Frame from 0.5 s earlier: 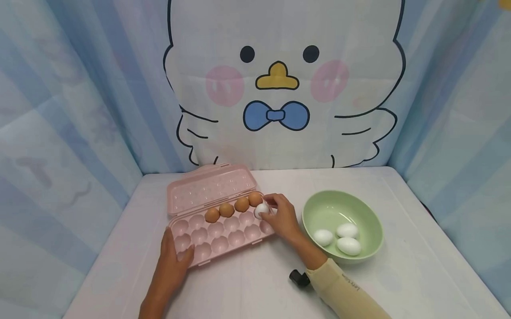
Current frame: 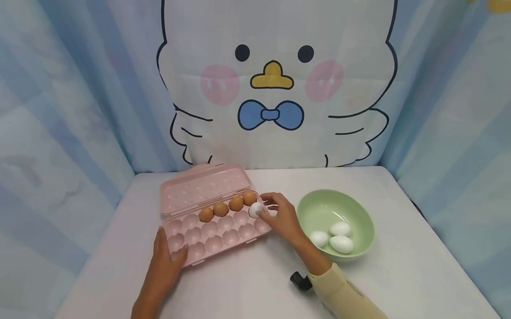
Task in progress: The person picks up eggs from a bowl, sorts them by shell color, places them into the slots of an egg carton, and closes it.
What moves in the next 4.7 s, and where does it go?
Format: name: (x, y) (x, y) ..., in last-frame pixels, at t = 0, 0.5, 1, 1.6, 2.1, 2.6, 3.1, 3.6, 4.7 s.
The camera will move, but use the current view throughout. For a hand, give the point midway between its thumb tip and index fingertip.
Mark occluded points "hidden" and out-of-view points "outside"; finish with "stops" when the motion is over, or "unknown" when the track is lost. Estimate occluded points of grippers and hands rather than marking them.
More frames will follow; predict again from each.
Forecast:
white egg: (319, 239) (319, 239) (319, 239) (319, 239) (318, 240) (316, 229) (307, 215) (288, 207) (248, 210)
right hand: (262, 204) (301, 208) (324, 220) (319, 227) (316, 240) (314, 228) (306, 215) (285, 205) (248, 211)

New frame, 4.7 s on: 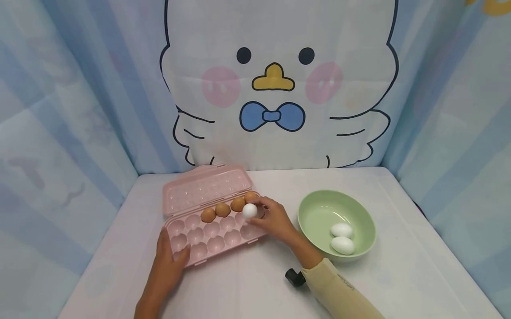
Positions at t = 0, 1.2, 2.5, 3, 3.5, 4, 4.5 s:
white egg: (342, 230) (342, 230) (342, 230) (339, 228) (333, 229) (330, 227) (332, 219)
right hand: (250, 211) (245, 215) (330, 218) (335, 219) (331, 227) (328, 226) (328, 217)

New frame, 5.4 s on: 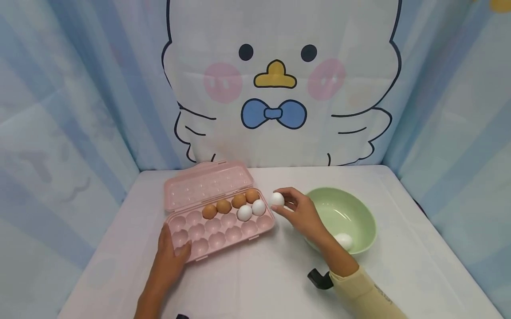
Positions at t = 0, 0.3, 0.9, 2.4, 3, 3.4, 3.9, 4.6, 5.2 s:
white egg: (276, 200) (254, 202) (232, 211) (229, 219) stops
right hand: (274, 199) (254, 200) (232, 211) (228, 218) (236, 213) (293, 216) (331, 223) (329, 235) (330, 241)

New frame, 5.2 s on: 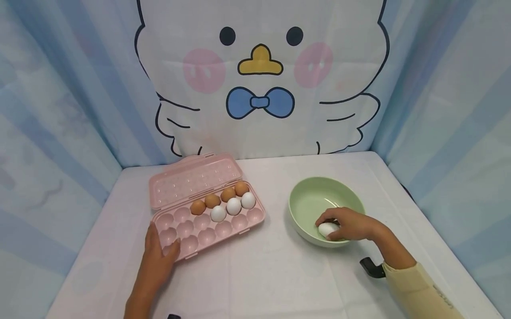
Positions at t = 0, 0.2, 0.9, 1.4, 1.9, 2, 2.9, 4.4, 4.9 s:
white egg: (328, 229) (325, 226) (317, 209) (299, 202) (273, 199) (270, 198) (220, 202) (203, 221) (202, 222)
right hand: (322, 231) (319, 226) (312, 210) (296, 201) (270, 198) (266, 198) (219, 203) (201, 221) (202, 222)

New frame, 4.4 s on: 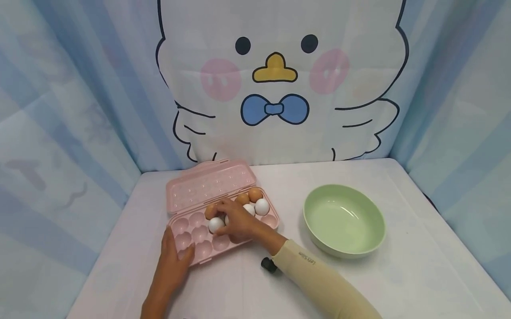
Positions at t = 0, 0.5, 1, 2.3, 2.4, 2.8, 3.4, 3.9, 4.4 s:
right hand: (215, 226) (216, 226) (215, 226) (244, 169) (246, 171) (247, 170) (247, 168) (252, 162) (256, 163)

